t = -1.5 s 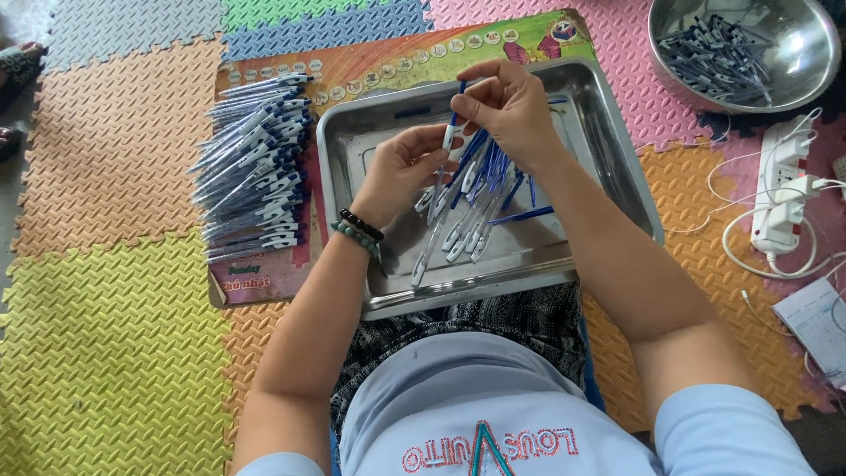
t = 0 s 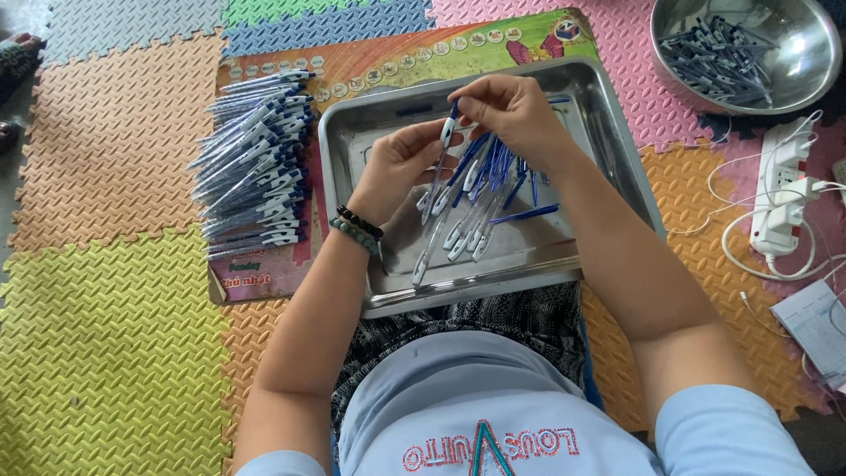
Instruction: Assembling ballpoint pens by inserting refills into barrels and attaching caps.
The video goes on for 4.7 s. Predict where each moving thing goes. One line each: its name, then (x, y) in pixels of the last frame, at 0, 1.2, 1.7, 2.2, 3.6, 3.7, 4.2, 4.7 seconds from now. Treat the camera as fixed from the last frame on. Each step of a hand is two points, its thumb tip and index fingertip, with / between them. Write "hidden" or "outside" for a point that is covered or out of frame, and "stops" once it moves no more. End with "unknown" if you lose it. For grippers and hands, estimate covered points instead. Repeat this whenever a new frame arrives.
clear pen barrel with white clip: (430, 250) (430, 250) (430, 250) (430, 250) (430, 250) (430, 250) (430, 250) (421, 219)
left hand: (441, 147)/(450, 124) (441, 149)/(449, 129) (442, 151)/(450, 131) (442, 149)/(451, 130) (355, 230)/(367, 223) (371, 238)/(379, 230) (377, 202)/(390, 198) (413, 220)/(421, 210)
right hand: (458, 104)/(449, 102) (448, 113)/(454, 123) (449, 114)/(455, 124) (453, 114)/(444, 120) (552, 115)/(534, 110) (513, 135)/(512, 116) (470, 149)/(470, 148) (543, 152)/(567, 139)

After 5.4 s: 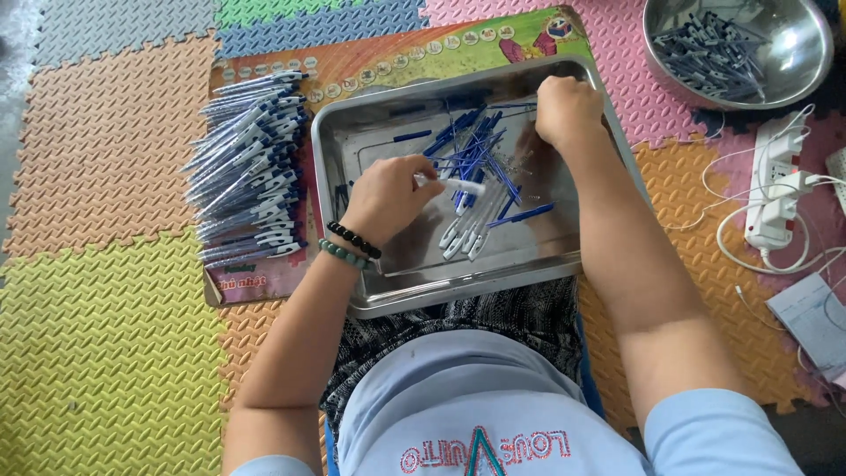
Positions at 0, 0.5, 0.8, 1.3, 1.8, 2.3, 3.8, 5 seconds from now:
clear pen barrel with white clip: (449, 184) (436, 142) (445, 157) (446, 158) (442, 155) (403, 121) (451, 174) (440, 155)
thin blue ink refill: hidden hidden hidden hidden hidden (457, 141) (492, 79) hidden
left hand: (443, 185)/(433, 183) (433, 140)/(445, 153) (445, 159)/(450, 152) (445, 162)/(454, 154) (441, 158)/(450, 150) (407, 126)/(414, 125) (455, 178)/(458, 150) (444, 158)/(444, 125)
right hand: (551, 117)/(554, 114) (484, 95)/(486, 86) (469, 86)/(475, 77) (458, 95)/(464, 89) (452, 105)/(452, 109) (475, 141)/(475, 136) (505, 45)/(520, 32) (445, 106)/(435, 99)

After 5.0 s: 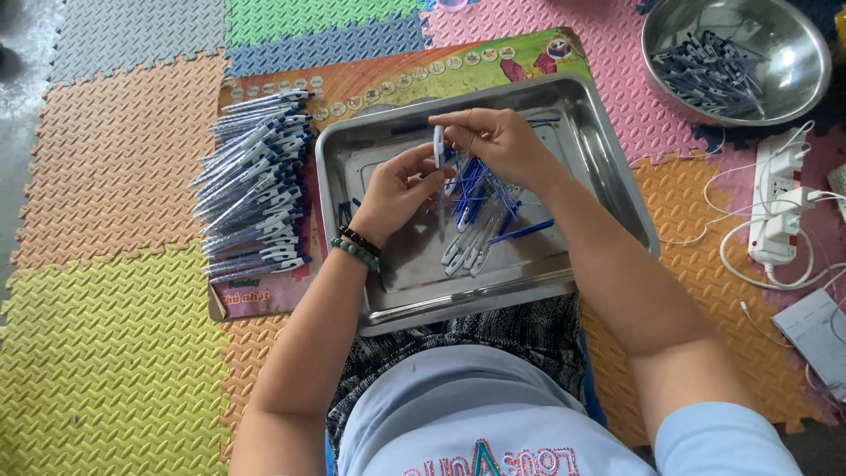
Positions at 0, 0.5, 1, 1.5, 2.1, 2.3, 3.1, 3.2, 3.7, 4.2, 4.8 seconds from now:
clear pen barrel with white clip: (440, 172) (405, 146) (401, 149) (397, 148) (422, 156) (418, 158) (443, 185) stops
blue pen plunger cap: (432, 198) (432, 198) (432, 198) (427, 206) (439, 156) (436, 162) (457, 126) stops
left hand: (444, 175)/(444, 143) (410, 149)/(405, 120) (404, 152)/(375, 105) (400, 151)/(378, 105) (431, 160)/(422, 132) (428, 157)/(416, 130) (449, 185)/(456, 161) stops
right hand: (444, 125)/(435, 118) (473, 138)/(473, 134) (456, 180)/(455, 181) (430, 209)/(430, 201) (430, 153)/(437, 150) (433, 151)/(440, 153) (463, 105)/(459, 95) (462, 105)/(457, 97) (455, 113)/(459, 101) (456, 115)/(454, 103) (454, 118)/(450, 108)

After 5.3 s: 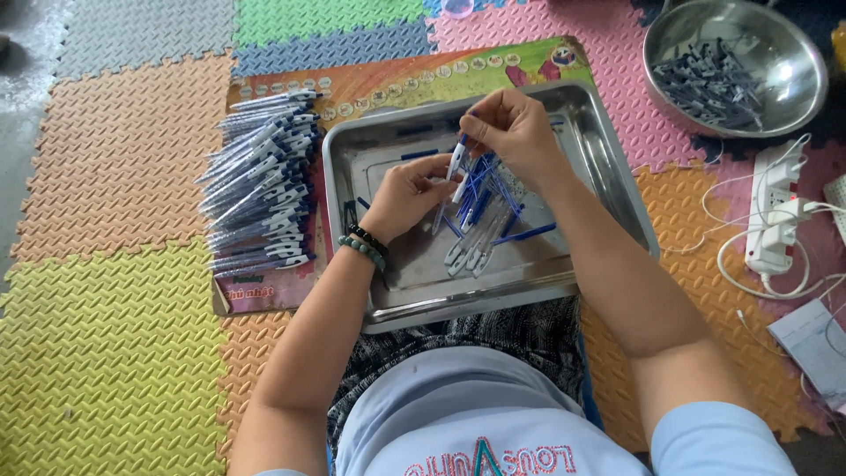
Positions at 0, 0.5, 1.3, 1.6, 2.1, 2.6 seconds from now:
right hand: (460, 122)/(470, 120) (465, 118)/(468, 112) (466, 116)/(470, 110) (459, 122)/(462, 111) (458, 119)/(446, 103) (455, 122)/(442, 109)

